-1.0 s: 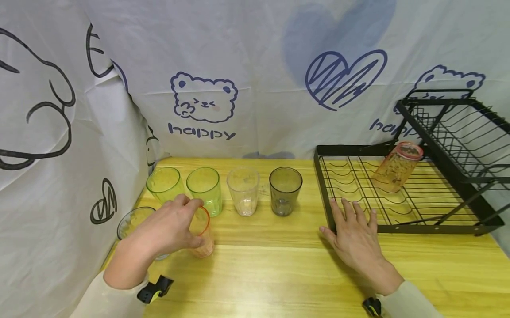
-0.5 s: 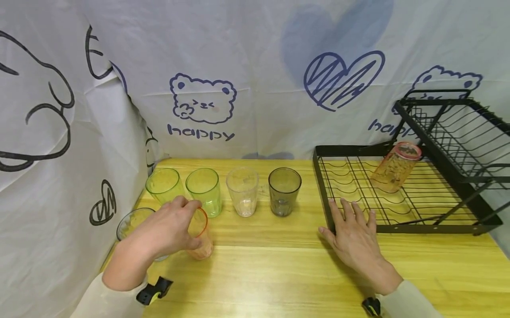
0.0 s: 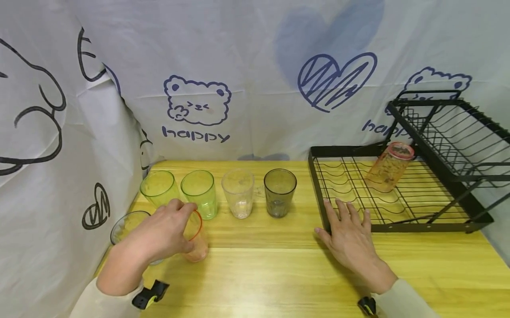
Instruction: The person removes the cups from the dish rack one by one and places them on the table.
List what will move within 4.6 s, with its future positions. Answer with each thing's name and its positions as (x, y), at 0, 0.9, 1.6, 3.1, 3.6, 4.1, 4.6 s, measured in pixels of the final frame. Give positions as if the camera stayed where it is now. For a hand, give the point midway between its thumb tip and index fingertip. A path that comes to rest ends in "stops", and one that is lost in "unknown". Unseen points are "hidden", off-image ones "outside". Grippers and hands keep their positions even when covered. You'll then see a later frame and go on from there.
translucent pink-orange cup: (390, 167) (390, 167) (390, 167) (385, 167) (384, 167) (380, 164) (372, 164)
left hand: (199, 223) (201, 221) (201, 221) (200, 222) (200, 221) (207, 211) (223, 202)
right hand: (316, 211) (317, 210) (339, 188) (382, 146) (377, 151) (372, 144) (369, 143)

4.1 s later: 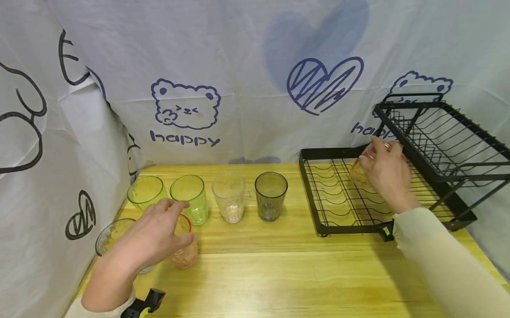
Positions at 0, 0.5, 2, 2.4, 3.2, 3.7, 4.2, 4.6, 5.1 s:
translucent pink-orange cup: (369, 165) (361, 165) (327, 205) (316, 213) (304, 218) (296, 219) (273, 225) (243, 230) (228, 236)
left hand: (197, 216) (213, 206) (294, 211) (295, 213) (291, 213) (287, 213) (273, 214) (246, 217) (232, 220)
right hand: (360, 146) (357, 145) (337, 178) (329, 185) (318, 195) (308, 201) (320, 193) (318, 200) (313, 208)

